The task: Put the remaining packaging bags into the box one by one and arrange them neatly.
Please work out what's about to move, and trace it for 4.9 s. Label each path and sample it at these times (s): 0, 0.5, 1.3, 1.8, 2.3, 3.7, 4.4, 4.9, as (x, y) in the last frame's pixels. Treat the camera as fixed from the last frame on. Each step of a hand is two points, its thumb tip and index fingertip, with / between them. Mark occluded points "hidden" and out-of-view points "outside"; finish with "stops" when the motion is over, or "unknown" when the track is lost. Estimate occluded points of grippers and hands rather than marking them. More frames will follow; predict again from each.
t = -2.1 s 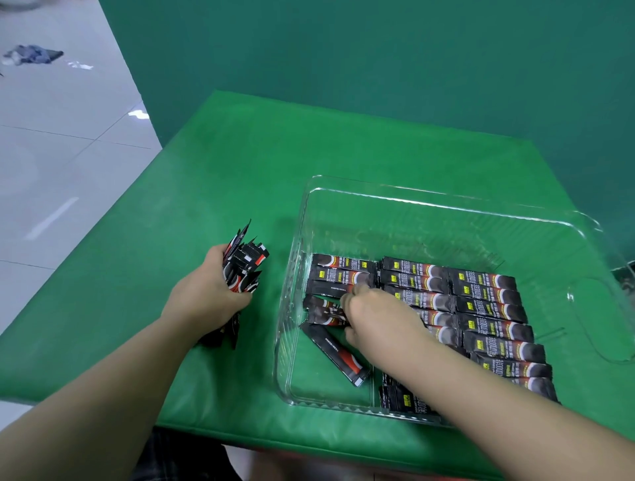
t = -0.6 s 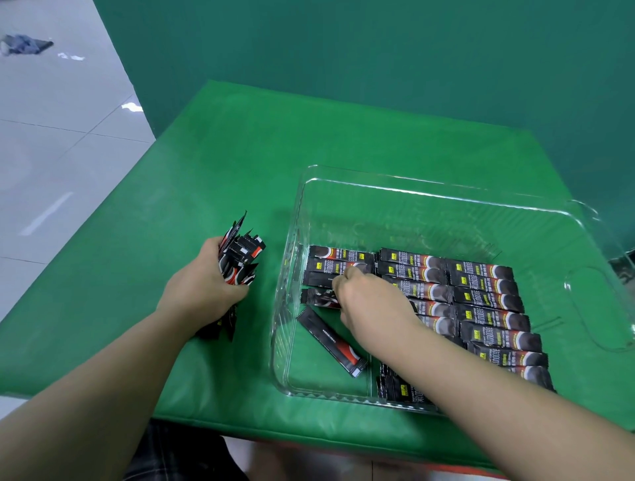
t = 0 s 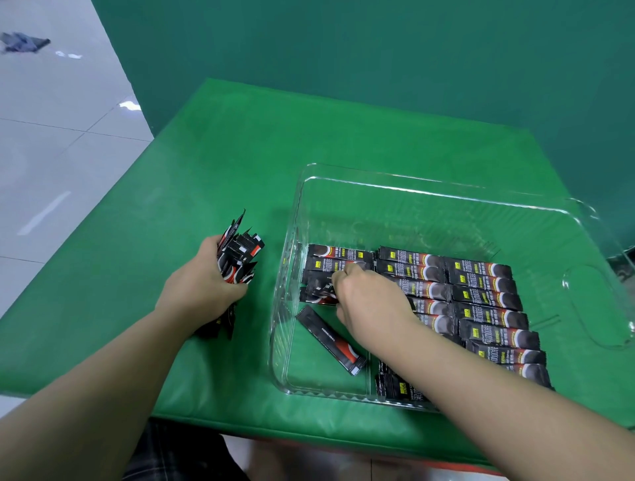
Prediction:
black sachet with red patch: (331, 340) (331, 340) (325, 352) (321, 352) (321, 355) (328, 373) stops
black sachet with coffee cup print: hidden hidden hidden (315, 318) (320, 317) (330, 329) (324, 322) (325, 315)
right hand: (348, 313)/(344, 283) (341, 314)/(334, 304) (329, 323)/(340, 318) (314, 345)/(339, 337) (338, 357)/(331, 341) (336, 303)/(341, 303) (327, 328)/(345, 319) (344, 319)/(346, 314)

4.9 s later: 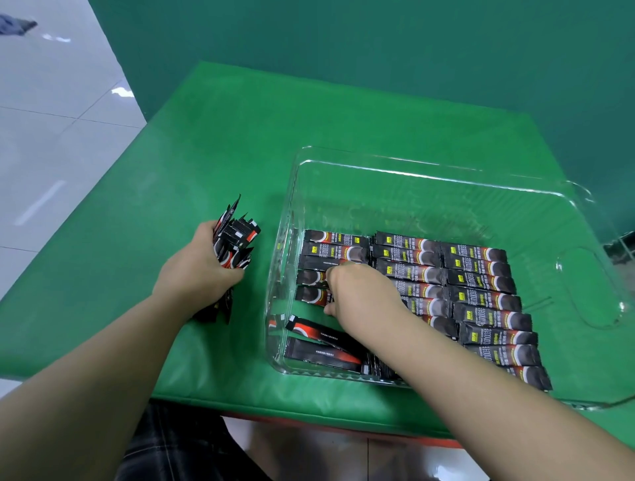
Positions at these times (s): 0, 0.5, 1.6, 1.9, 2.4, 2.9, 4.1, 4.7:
black sachet with red patch: (324, 354) (324, 354) (324, 354) (324, 354) (320, 351) (318, 337) (327, 334) (327, 334)
black sachet with red patch: (326, 334) (326, 334) (314, 319) (316, 317) (307, 316) stops
right hand: (340, 303)/(342, 298) (348, 303)/(342, 297) (318, 316)/(321, 312) (321, 319)/(331, 309) (321, 351)/(324, 329) (322, 336)/(318, 316) (313, 309)/(320, 317) (307, 345)/(311, 318)

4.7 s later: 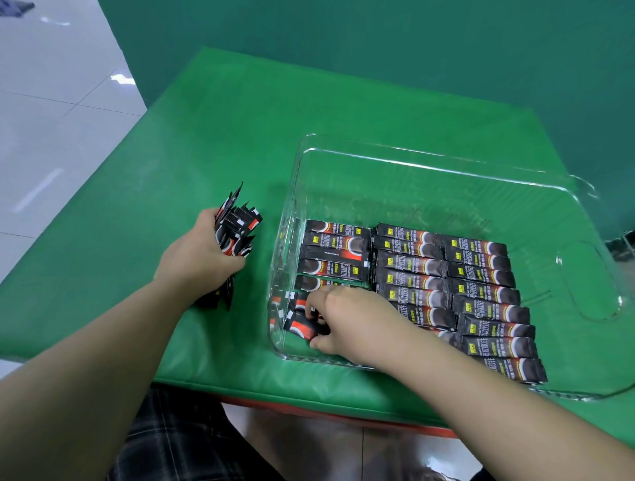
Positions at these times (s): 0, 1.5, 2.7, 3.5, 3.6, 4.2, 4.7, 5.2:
bundle of black coffee sachets: (231, 244) (231, 244) (231, 246) (230, 245) (231, 244) (183, 225) (232, 198) (229, 192)
black sachet with red patch: (313, 332) (325, 343) stops
left hand: (246, 257)/(221, 214) (244, 257)/(220, 213) (241, 256)/(222, 213) (240, 254)/(220, 211) (238, 255)/(221, 212) (205, 230)/(185, 193) (273, 214)/(259, 153) (283, 212)/(246, 127)
right hand: (308, 333)/(312, 307) (336, 290)/(331, 279) (346, 248)/(332, 229) (333, 222)/(337, 223) (341, 226)/(340, 229) (332, 232)/(319, 224) (279, 203)/(284, 151) (327, 189)/(335, 194)

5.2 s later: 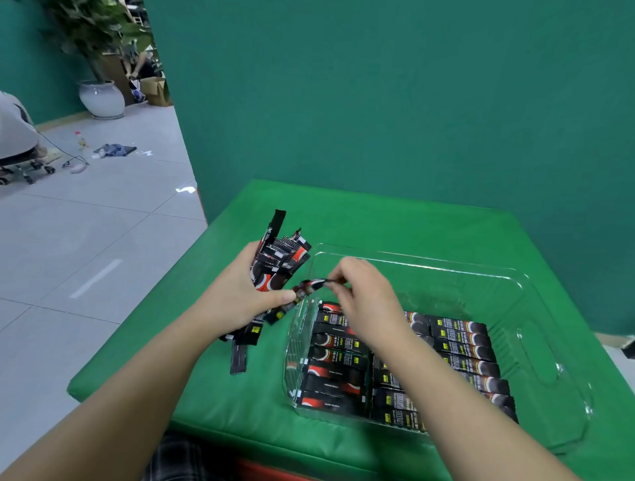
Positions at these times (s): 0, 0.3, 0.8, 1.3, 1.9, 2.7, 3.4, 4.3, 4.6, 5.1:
bundle of black coffee sachets: (266, 284) (250, 307) (243, 327) (244, 327) (244, 327) (244, 327) (245, 326) (244, 326) (245, 326) (240, 313)
black sachet with coffee cup print: (296, 299) (352, 284) (340, 286) (333, 285) (329, 307) (322, 307) stops
left hand: (297, 296)/(278, 246) (272, 315)/(249, 270) (259, 334)/(240, 301) (260, 334)/(241, 304) (259, 333)/(241, 305) (259, 334)/(242, 305) (258, 333)/(242, 305) (259, 333)/(242, 304) (259, 334)/(242, 304) (256, 321)/(244, 292)
right hand: (325, 282)/(329, 285) (381, 289)/(376, 280) (373, 300)/(374, 303) (364, 302)/(365, 306) (359, 320)/(361, 318) (334, 330)/(338, 319) (315, 354)/(321, 320) (346, 336)/(330, 303) (345, 335)/(329, 305) (331, 318)/(324, 293)

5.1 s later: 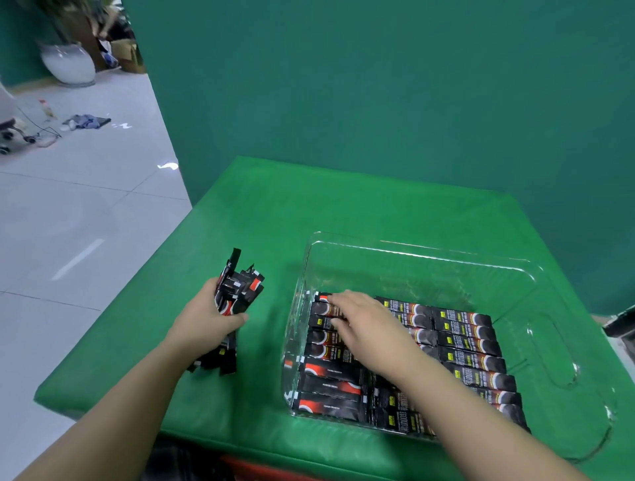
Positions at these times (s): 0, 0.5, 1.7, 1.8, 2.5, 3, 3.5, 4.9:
bundle of black coffee sachets: (229, 308) (258, 288) (239, 297) (235, 302) (233, 331) stops
black sachet with red patch: hidden hidden (337, 274) (346, 287) (324, 337) stops
black sachet with red patch: hidden (299, 262) (350, 263) (362, 273) (353, 311) (350, 309) (351, 300) (325, 353)
left hand: (247, 317)/(233, 285) (283, 299)/(280, 255) (259, 300)/(250, 262) (253, 309)/(243, 273) (248, 340)/(238, 307) (247, 340)/(239, 311) stops
right hand: (330, 315)/(322, 287) (295, 269)/(296, 251) (367, 268)/(374, 279) (377, 279)/(379, 283) (366, 316)/(372, 323) (362, 315)/(370, 321) (368, 310)/(378, 319) (324, 348)/(324, 322)

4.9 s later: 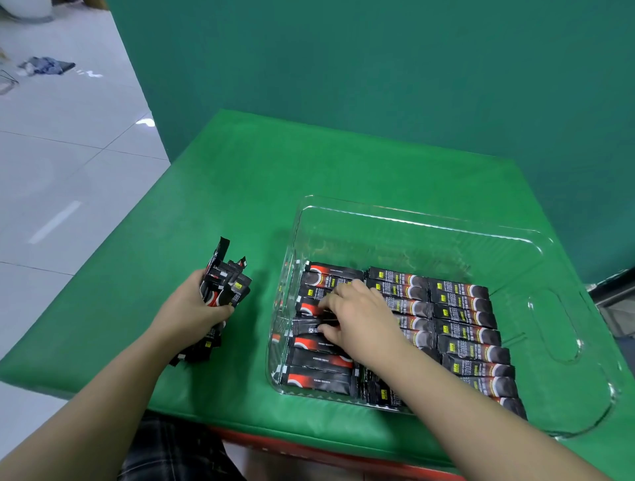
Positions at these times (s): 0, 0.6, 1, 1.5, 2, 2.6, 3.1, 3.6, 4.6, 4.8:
bundle of black coffee sachets: (215, 300) (215, 301) (215, 300) (215, 299) (213, 299) (223, 261) (258, 272) stops
black sachet with red patch: (316, 326) (314, 321) (312, 323) (318, 325) (318, 326) (313, 328) (332, 341) (332, 341) hidden hidden
black sachet with coffee cup print: hidden hidden hidden hidden hidden (252, 243) (290, 262) (337, 279) (328, 333) (323, 339)
left hand: (231, 311)/(222, 283) (232, 312)/(222, 284) (232, 312)/(222, 282) (230, 312)/(222, 286) (231, 312)/(222, 285) (257, 262)/(238, 234) (289, 286)/(285, 244) (286, 283)/(277, 233) (291, 283)/(281, 247) (290, 283)/(282, 247)
right hand: (315, 322)/(315, 294) (314, 320)/(316, 297) (312, 322)/(314, 303) (324, 325)/(319, 301) (322, 323)/(317, 298) (324, 323)/(311, 304) (309, 263)/(315, 227) (367, 264)/(375, 266) (359, 322)/(359, 327) (346, 337)/(352, 330)

